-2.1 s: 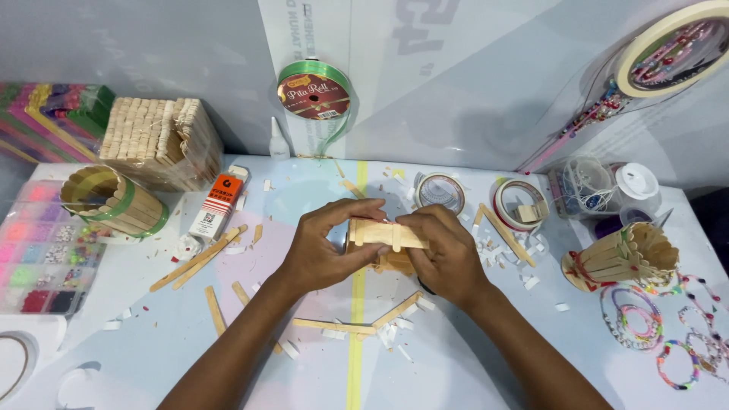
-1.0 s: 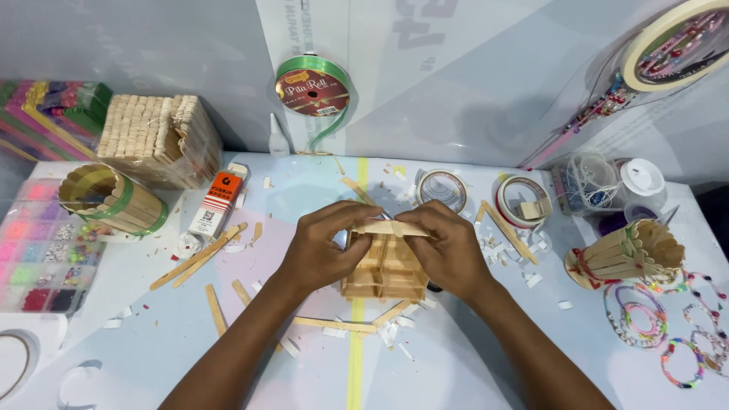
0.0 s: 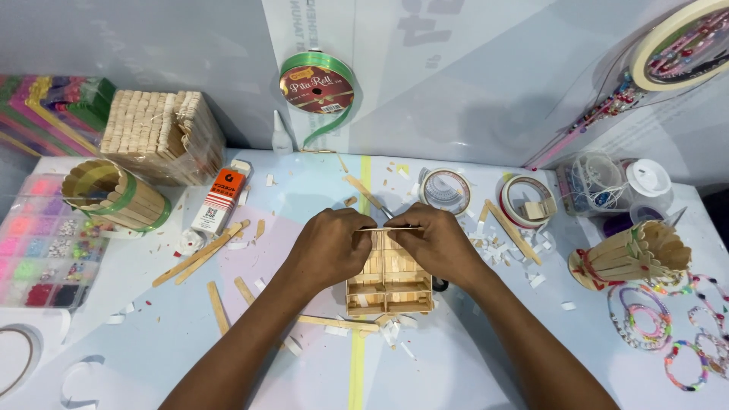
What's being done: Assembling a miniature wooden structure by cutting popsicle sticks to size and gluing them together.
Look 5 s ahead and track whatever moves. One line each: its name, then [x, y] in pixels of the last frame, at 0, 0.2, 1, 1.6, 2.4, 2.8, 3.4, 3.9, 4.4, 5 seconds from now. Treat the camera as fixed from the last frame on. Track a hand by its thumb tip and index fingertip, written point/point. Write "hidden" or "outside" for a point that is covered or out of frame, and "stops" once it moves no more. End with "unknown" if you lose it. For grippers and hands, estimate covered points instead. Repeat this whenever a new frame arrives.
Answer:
popsicle-stick box with compartments: [388, 272] [387, 270] [382, 250] [350, 225] [364, 231] stops
short cut popsicle stick piece: [384, 259] [381, 256] [374, 238] [341, 214] [355, 223] [355, 223] [356, 226] [363, 218] stops
left hand: [362, 234]/[373, 225] [362, 234]/[372, 223] [365, 213]/[361, 184] [323, 180]/[323, 162] [340, 197]/[338, 165] [344, 201]/[340, 164] [344, 199]/[336, 170] [353, 228]/[347, 173] [351, 227]/[348, 174] [351, 224]/[354, 181]
right hand: [395, 234]/[384, 223] [397, 237]/[389, 217] [406, 217]/[406, 189] [423, 236]/[414, 228] [414, 244]/[405, 224] [407, 246]/[397, 228] [406, 226]/[409, 233] [361, 235]/[372, 235] [368, 231]/[373, 239] [367, 233]/[375, 239]

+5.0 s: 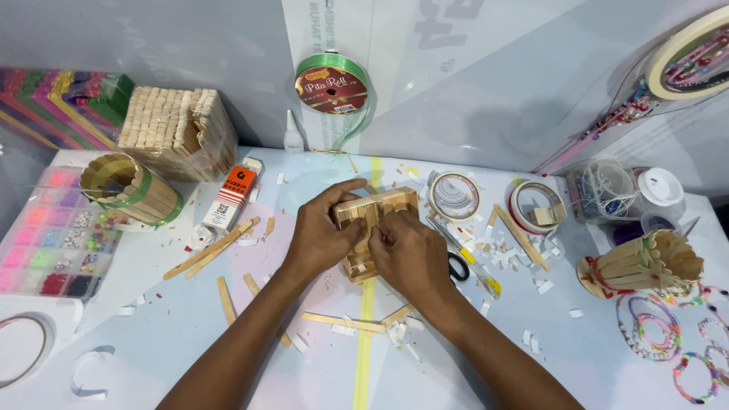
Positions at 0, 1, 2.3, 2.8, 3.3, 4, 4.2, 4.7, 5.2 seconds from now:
short cut popsicle stick piece: [377, 216] [378, 215] [445, 249] [438, 259] [432, 261] [429, 263] [408, 291] [410, 311] [383, 297]
wooden popsicle stick: [344, 322] [344, 322] [344, 322] [344, 322] [344, 322] [334, 323] [305, 288] [290, 270] [296, 239]
wooden popsicle stick: [399, 314] [399, 314] [399, 314] [399, 314] [399, 314] [399, 314] [399, 314] [387, 323] [375, 301]
left hand: [362, 225]/[366, 182] [363, 223]/[371, 192] [213, 257]/[211, 254] [263, 306]/[232, 291] [257, 294]/[257, 276] [300, 317]/[302, 315] [270, 293]/[277, 288] [245, 281]/[264, 269] [291, 279]/[301, 279]
right hand: [377, 234]/[385, 240] [373, 232]/[385, 233] [447, 256]/[446, 257] [440, 267]/[438, 263] [434, 269]/[433, 268] [432, 272]/[433, 267] [417, 297]/[410, 293] [403, 320]/[405, 317] [386, 314]/[385, 308]

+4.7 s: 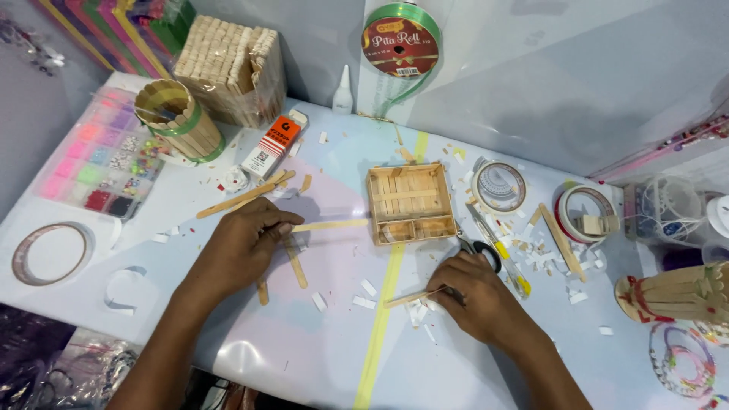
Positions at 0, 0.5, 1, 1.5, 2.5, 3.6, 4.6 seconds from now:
short cut popsicle stick piece: [439, 289] [414, 270] [426, 251] [412, 261] stops
wooden popsicle stick: [327, 225] [342, 194] [322, 203] [321, 221] stops
wooden popsicle stick: [412, 297] [404, 273] [418, 263] [399, 267] [399, 255] [403, 258] [406, 261]
left hand: [283, 228]/[301, 220] [330, 234]/[339, 236] [307, 239]/[310, 232] [398, 262]/[394, 261] [385, 255]/[382, 249] [397, 256]/[392, 252] [404, 263]/[405, 249]
right hand: [430, 297]/[432, 294] [415, 287]/[415, 281] [424, 273]/[419, 270] [405, 278]/[402, 273] [426, 270]/[426, 250] [415, 274]/[414, 263] [419, 272]/[412, 259]

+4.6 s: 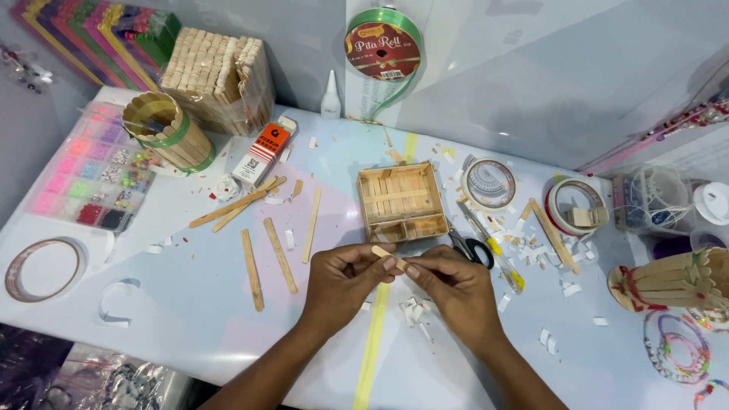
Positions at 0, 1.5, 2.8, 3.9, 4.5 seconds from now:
wooden popsicle stick: [396, 261] [401, 260] [396, 259] [394, 289] [397, 273]
left hand: [394, 263]/[395, 249] [382, 255]/[398, 248] [394, 263]/[397, 250] [391, 259]/[408, 262] [384, 262]/[397, 249]
right hand: [409, 271]/[403, 259] [405, 265]/[408, 252] [400, 264]/[404, 254] [394, 295]/[392, 300] [396, 283]/[400, 265]

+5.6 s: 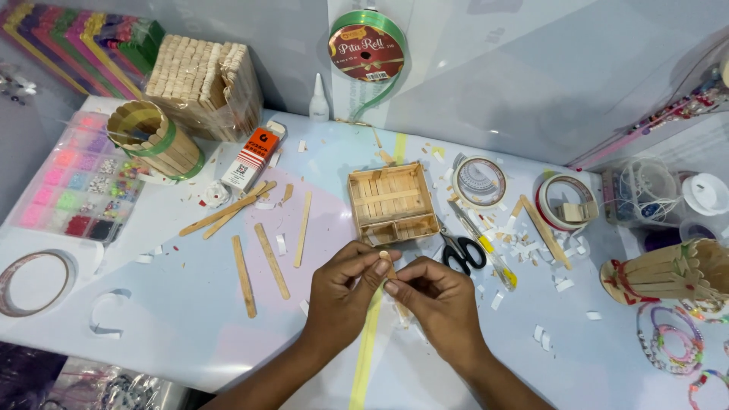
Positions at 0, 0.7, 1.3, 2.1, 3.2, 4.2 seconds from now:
short cut popsicle stick piece: [392, 274] [396, 270] [399, 266] [389, 269] [381, 276] [373, 299]
wooden popsicle stick: [395, 287] [399, 280] [400, 275] [392, 278] [380, 277] [376, 296]
black-handled scissors: [449, 240] [449, 240] [449, 240] [449, 240] [450, 240] [438, 297]
left hand: [386, 263]/[399, 255] [400, 254]/[400, 254] [405, 244]/[409, 254] [386, 249]/[393, 262] [397, 249]/[406, 249] [409, 278]/[414, 278]
right hand: [388, 288]/[396, 283] [398, 276]/[403, 280] [409, 274]/[398, 267] [394, 295]/[388, 283] [460, 265]/[462, 235] [443, 343]/[426, 302]

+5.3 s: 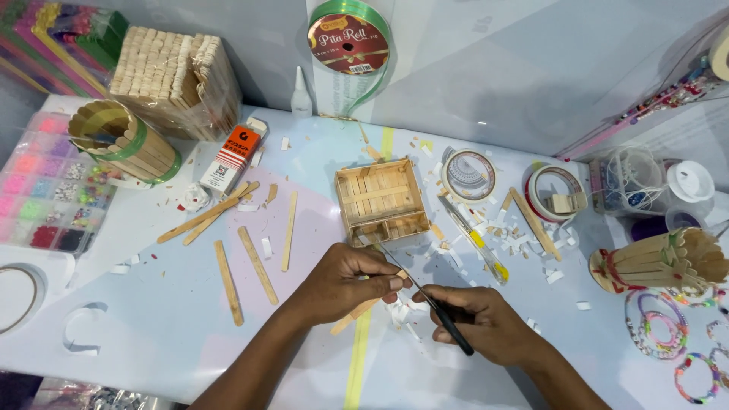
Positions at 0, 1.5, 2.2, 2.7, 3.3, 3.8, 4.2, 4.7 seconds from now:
short cut popsicle stick piece: [364, 305] [372, 277] [379, 254] [399, 264] [405, 255] [395, 250] [395, 249] [404, 258]
wooden popsicle stick: [368, 302] [371, 280] [385, 266] [417, 259] [400, 259] [392, 252] [391, 251] [400, 260]
black-handled scissors: [428, 300] [462, 253] [468, 246] [468, 246] [468, 248] [465, 248] [476, 247] [441, 300]
left hand: [403, 282]/[407, 289] [386, 248]/[396, 240] [374, 237]/[382, 224] [383, 269]/[391, 269] [389, 266]/[402, 267] [392, 252]/[395, 258] [391, 253]/[397, 255] [399, 263]/[406, 266]
right hand: [433, 334]/[415, 296] [465, 280]/[469, 268] [389, 279]/[389, 279] [423, 258]/[422, 262] [461, 259]/[464, 234] [465, 275]/[469, 255] [469, 285]/[471, 257] [432, 332]/[422, 299]

